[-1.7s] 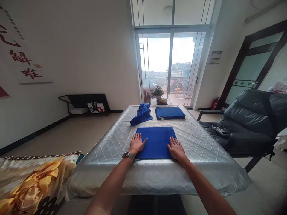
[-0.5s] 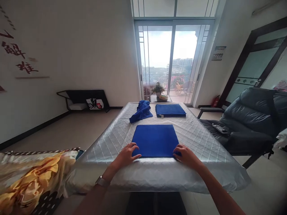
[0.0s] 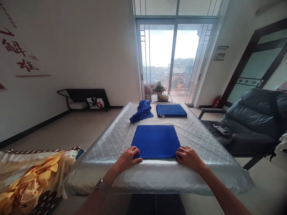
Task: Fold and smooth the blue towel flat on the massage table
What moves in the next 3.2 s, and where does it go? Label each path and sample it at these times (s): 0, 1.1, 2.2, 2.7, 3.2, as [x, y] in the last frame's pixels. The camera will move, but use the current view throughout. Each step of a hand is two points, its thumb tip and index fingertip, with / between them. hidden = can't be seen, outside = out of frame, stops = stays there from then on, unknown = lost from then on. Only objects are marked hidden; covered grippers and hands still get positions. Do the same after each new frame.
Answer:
folded blue towel: [156, 141] [155, 138] [184, 163] [176, 96] [171, 109]
left hand: [142, 159]/[140, 155] [133, 152]/[135, 151] [124, 140]/[138, 133] [157, 85]/[157, 85] [160, 113]/[161, 114]
right hand: [178, 155]/[175, 157] [179, 144]/[177, 144] unknown

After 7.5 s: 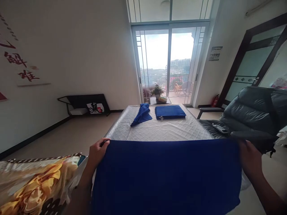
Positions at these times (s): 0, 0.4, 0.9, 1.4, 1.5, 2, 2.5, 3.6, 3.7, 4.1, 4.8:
long blue towel: [168, 176] [162, 152] [162, 146] [161, 146] [161, 145] [159, 145] [160, 146] stops
left hand: [108, 140]/[110, 140] [121, 132]/[122, 132] [124, 128]/[126, 129] [124, 127]/[126, 127] [125, 127]/[127, 126] [157, 131]/[156, 128] [129, 131]/[128, 128] stops
right hand: [231, 137]/[226, 140] [196, 129]/[197, 130] [191, 124]/[193, 126] [193, 125]/[194, 125] [190, 124]/[191, 123] [157, 131]/[156, 128] [187, 129]/[188, 126] [189, 129]/[191, 126] [189, 129]/[191, 126] [188, 128]/[190, 126] [159, 129]/[159, 125]

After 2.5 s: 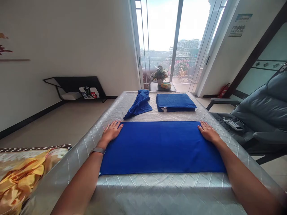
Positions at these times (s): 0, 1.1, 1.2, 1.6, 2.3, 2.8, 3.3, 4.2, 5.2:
left hand: [122, 126]/[121, 121] [122, 125]/[120, 121] [121, 125]/[120, 121] [121, 125]/[120, 122] [121, 125]/[121, 122] [121, 125]/[121, 122] [140, 125]/[141, 120] [123, 125]/[122, 121] [122, 125]/[120, 121]
right hand: [198, 126]/[199, 122] [200, 126]/[202, 122] [200, 126]/[202, 122] [200, 126]/[202, 122] [161, 126]/[161, 120] [180, 127]/[180, 122] unknown

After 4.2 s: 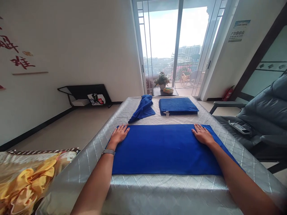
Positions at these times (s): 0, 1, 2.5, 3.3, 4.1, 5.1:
left hand: [128, 129]/[126, 125] [126, 128]/[124, 125] [132, 129]/[129, 125] [133, 129]/[130, 125] [133, 129]/[130, 124] [139, 126]/[137, 123]
right hand: [192, 130]/[194, 124] [190, 130]/[192, 125] [194, 130]/[196, 125] [194, 129]/[196, 124] [176, 130]/[177, 125] [198, 128]/[201, 124]

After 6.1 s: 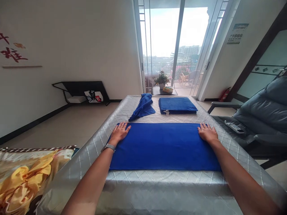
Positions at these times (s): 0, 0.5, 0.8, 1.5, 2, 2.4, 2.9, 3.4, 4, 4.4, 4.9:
left hand: [130, 127]/[127, 123] [130, 127]/[127, 122] [129, 127]/[126, 122] [159, 129]/[157, 124] [127, 126]/[124, 122] [126, 126]/[122, 122] [165, 137]/[163, 130] [120, 142]/[117, 135] [146, 151]/[145, 141] [112, 154]/[114, 144] [158, 132]/[155, 125]
right hand: [198, 127]/[200, 123] [163, 130]/[164, 124] [182, 129]/[183, 123] [184, 128]/[185, 123] [184, 128]/[185, 123] [184, 128]/[185, 123] [167, 136]/[167, 129] [210, 139]/[211, 134] [175, 151]/[176, 141] [213, 151]/[214, 142] [170, 132]/[170, 126]

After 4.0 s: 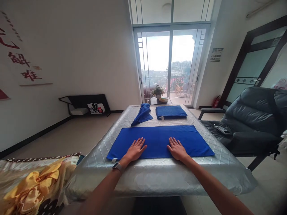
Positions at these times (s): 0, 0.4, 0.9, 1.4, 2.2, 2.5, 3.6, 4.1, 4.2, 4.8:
left hand: [145, 147]/[145, 140] [119, 151]/[119, 144] [154, 132]/[153, 128] [156, 130]/[153, 127] [132, 129]/[129, 127] [129, 129]/[126, 127] [129, 129]/[125, 127] [159, 130]/[158, 126] [158, 131]/[158, 127] [129, 130]/[127, 127]
right hand: [168, 146]/[169, 139] [198, 145]/[199, 139] [164, 132]/[164, 128] [162, 131]/[162, 127] [188, 128]/[190, 126] [188, 128]/[190, 125] [183, 128]/[186, 125] stops

